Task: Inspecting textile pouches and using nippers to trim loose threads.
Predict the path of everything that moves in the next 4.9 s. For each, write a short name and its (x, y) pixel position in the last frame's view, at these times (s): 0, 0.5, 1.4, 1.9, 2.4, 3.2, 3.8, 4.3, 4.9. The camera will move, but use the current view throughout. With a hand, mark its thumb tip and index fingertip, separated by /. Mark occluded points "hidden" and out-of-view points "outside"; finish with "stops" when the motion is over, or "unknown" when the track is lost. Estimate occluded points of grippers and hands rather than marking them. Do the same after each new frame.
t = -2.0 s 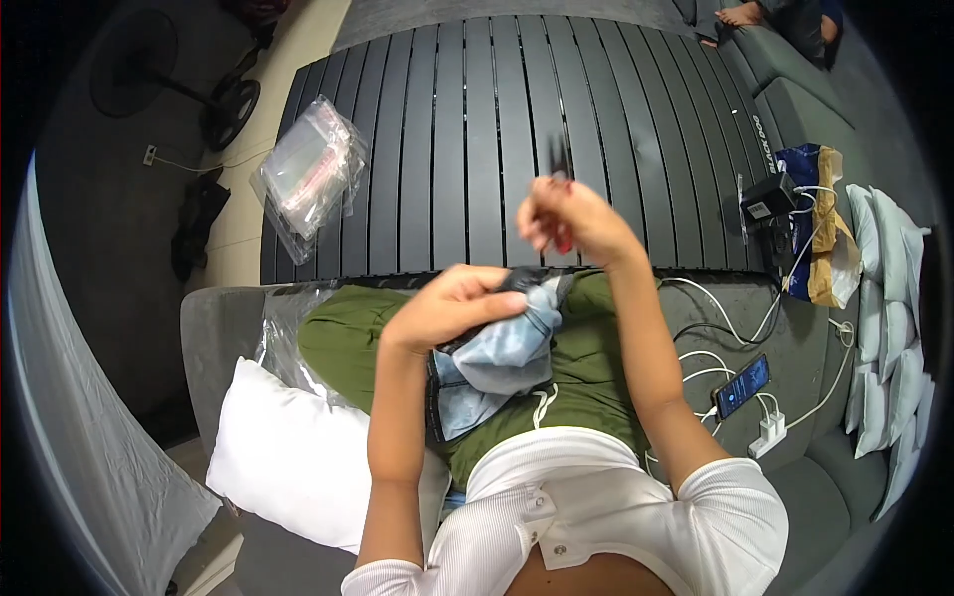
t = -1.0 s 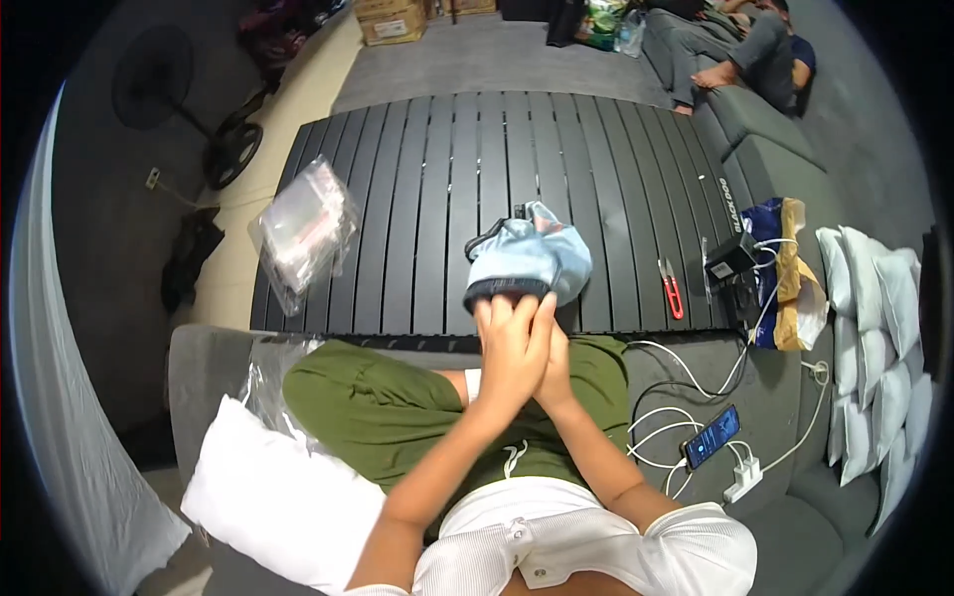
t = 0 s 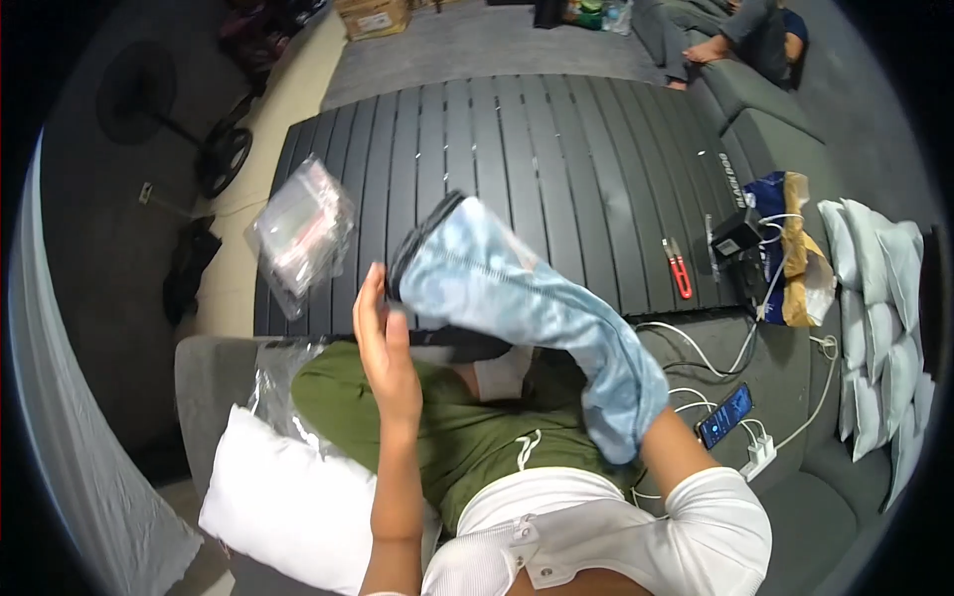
light blue camouflage fabric sleeve with black cuffs: (544, 305) (533, 359) (533, 364) (500, 391) (484, 384) (478, 372) (483, 363) (481, 380) (449, 428)
left hand: (404, 310)/(391, 276) (411, 357)/(426, 342) (398, 380)/(405, 364) (313, 373)/(331, 357) (275, 361)/(291, 343) (231, 385)/(245, 370) (232, 401)/(245, 386) (238, 416)/(249, 407) (467, 407)/(483, 393)
right hand: (583, 354)/(583, 312) (614, 393)/(597, 362) (644, 378)/(634, 358) (654, 384)/(643, 369) (659, 393)/(644, 371) (608, 355)/(592, 328) (596, 384)/(564, 307) (605, 424)/(544, 352) (514, 403)/(472, 373)

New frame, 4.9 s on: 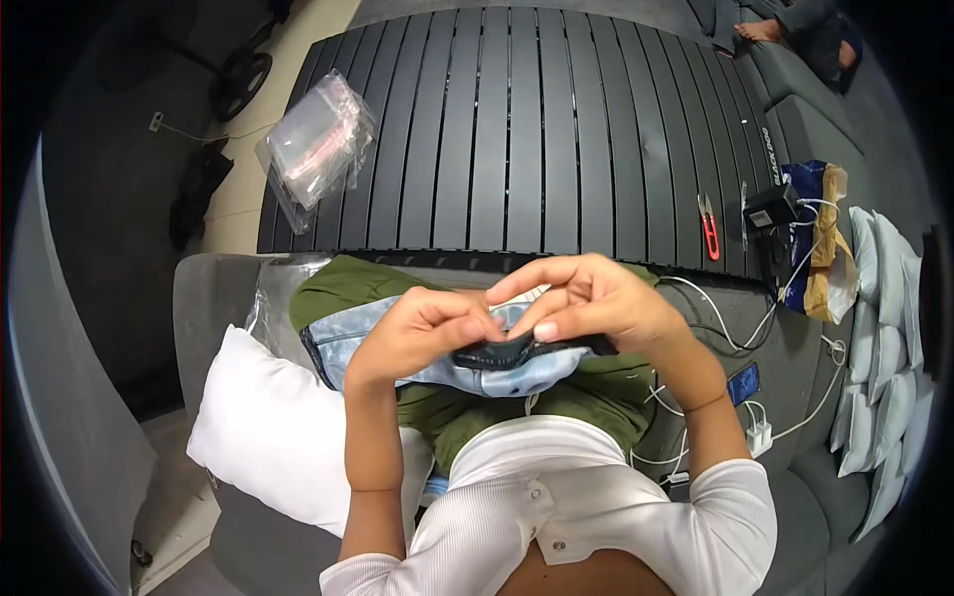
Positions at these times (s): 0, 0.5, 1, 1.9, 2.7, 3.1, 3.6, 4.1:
light blue camouflage fabric sleeve with black cuffs: (462, 355) (456, 352) (454, 322) (467, 341) (466, 338) (454, 333) (464, 349) (458, 355)
left hand: (486, 332)/(503, 320) (488, 313)/(486, 338) (363, 416)/(363, 417) (359, 488)/(338, 466) (461, 533)/(396, 476) (512, 543)/(418, 464) (529, 310)/(522, 263) (503, 323)/(485, 328)
right hand: (541, 333)/(496, 294) (549, 322)/(548, 323) (552, 303)/(556, 316) (546, 297)/(529, 320) (528, 306)/(517, 321) (515, 299)/(510, 318) (528, 300)/(522, 310) (541, 327)/(543, 324)

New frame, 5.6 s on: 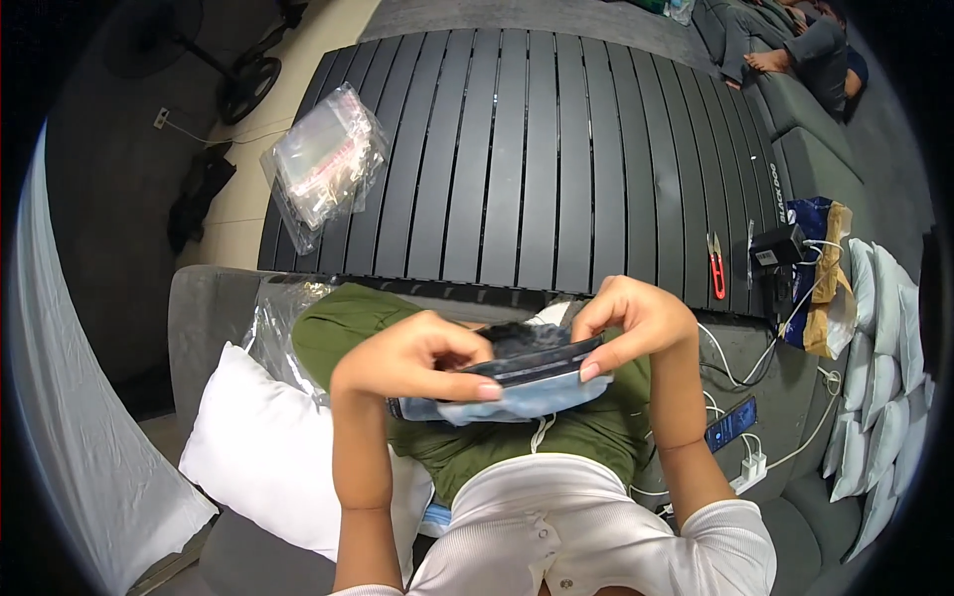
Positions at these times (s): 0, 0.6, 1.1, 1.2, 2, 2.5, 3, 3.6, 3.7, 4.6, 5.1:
light blue camouflage fabric sleeve with black cuffs: (499, 395) (501, 391) (506, 391) (495, 399) (517, 384) (475, 304) (336, 362) (408, 384) (428, 392) (486, 386) (501, 404)
left hand: (496, 396)/(469, 393) (494, 380)/(472, 381) (502, 382)/(479, 378) (528, 377)/(506, 374) (527, 377)/(507, 367) (431, 239)/(460, 254) (146, 376)/(185, 339) (326, 369)/(320, 354) (423, 337)/(416, 316) (550, 308)/(537, 326) (581, 349)/(574, 355)
right hand: (584, 377)/(585, 369) (581, 370)/(578, 360) (573, 366)/(568, 356) (567, 373)/(562, 361) (577, 364)/(572, 350) (535, 316)/(546, 259) (539, 337)/(543, 325) (478, 311)/(504, 311) (476, 309)/(499, 310) (595, 326)/(589, 299) (616, 355)/(615, 315)

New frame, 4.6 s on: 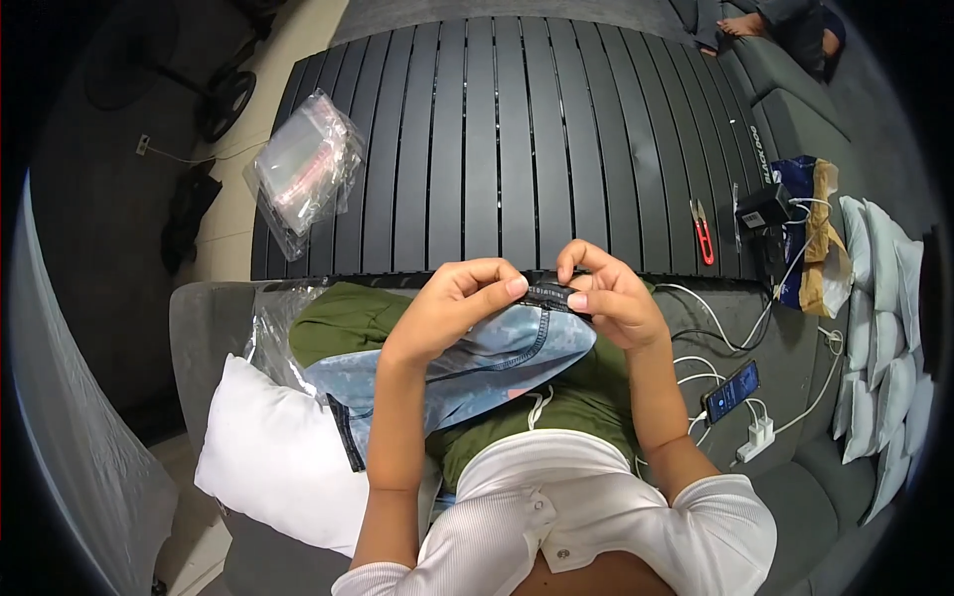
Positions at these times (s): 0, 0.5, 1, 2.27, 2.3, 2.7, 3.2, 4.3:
light blue camouflage fabric sleeve with black cuffs: (470, 370) (484, 385) (576, 380) (439, 368) (438, 369) (428, 370) (417, 375) (416, 383)
red thread nippers: (702, 234) (702, 234) (702, 234) (702, 237) (704, 238) (642, 223) (603, 308) (617, 240)
left hand: (524, 287)/(514, 307) (557, 325)/(552, 331) (597, 345)/(594, 333) (561, 302)/(562, 291) (560, 301)/(563, 291) (558, 303)/(564, 282) (555, 330)/(559, 312) (554, 322)/(558, 312)
right hand: (572, 301)/(564, 275) (594, 328)/(590, 289) (635, 333)/(638, 309) (693, 238)/(704, 250) (694, 239)/(704, 251) (644, 234)/(642, 220) (592, 334)/(619, 297) (621, 259)/(642, 267)

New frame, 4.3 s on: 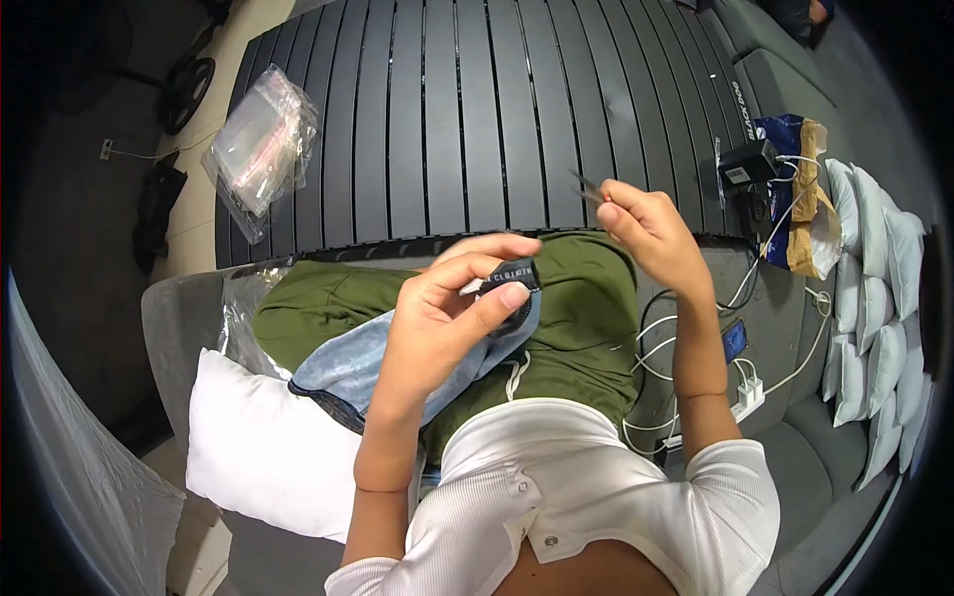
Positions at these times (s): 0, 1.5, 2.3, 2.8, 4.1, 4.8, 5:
light blue camouflage fabric sleeve with black cuffs: (373, 365) (438, 373) (505, 347) (512, 346) (484, 352) (507, 372) (507, 379)
red thread nippers: (593, 192) (682, 192) stops
left hand: (523, 287)/(527, 276) (520, 319)/(503, 303) (536, 309)/(522, 293) (554, 306)/(545, 294) (492, 303)/(495, 300) (522, 343)/(510, 336) (529, 355)/(523, 337)
right hand: (598, 214)/(622, 222) (575, 291)/(570, 298) (659, 265)/(645, 269) (715, 372)/(715, 369) (572, 282)/(569, 301) (614, 341)/(591, 322) (591, 366)/(589, 348)

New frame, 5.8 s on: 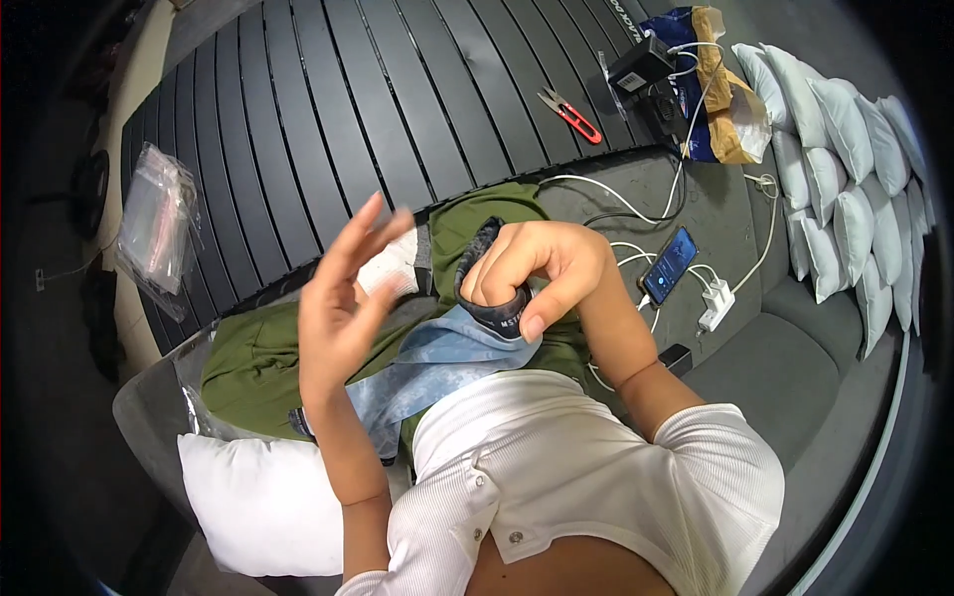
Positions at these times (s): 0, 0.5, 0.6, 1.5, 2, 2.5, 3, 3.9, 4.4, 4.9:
light blue camouflage fabric sleeve with black cuffs: (432, 361) (457, 358) (458, 362) (378, 373) (379, 360) (377, 365) (376, 369) (367, 376) (363, 378) (356, 376)
left hand: (413, 300)/(381, 213) (445, 349)/(423, 338) (424, 344)/(413, 342) (358, 350)/(347, 360) (355, 284)/(354, 302) (350, 299)/(357, 313) (362, 315)/(370, 315) (379, 327)/(387, 310) (375, 330)/(378, 321) (369, 303)/(377, 292)
right hand: (533, 346)/(538, 310) (541, 279)/(544, 278) (561, 275)/(559, 265) (475, 266)/(488, 253) (395, 252)/(406, 252) (424, 260)/(428, 259) (435, 258)/(453, 250) (404, 287)/(407, 290) (395, 283)/(405, 292) (383, 282)/(378, 279)

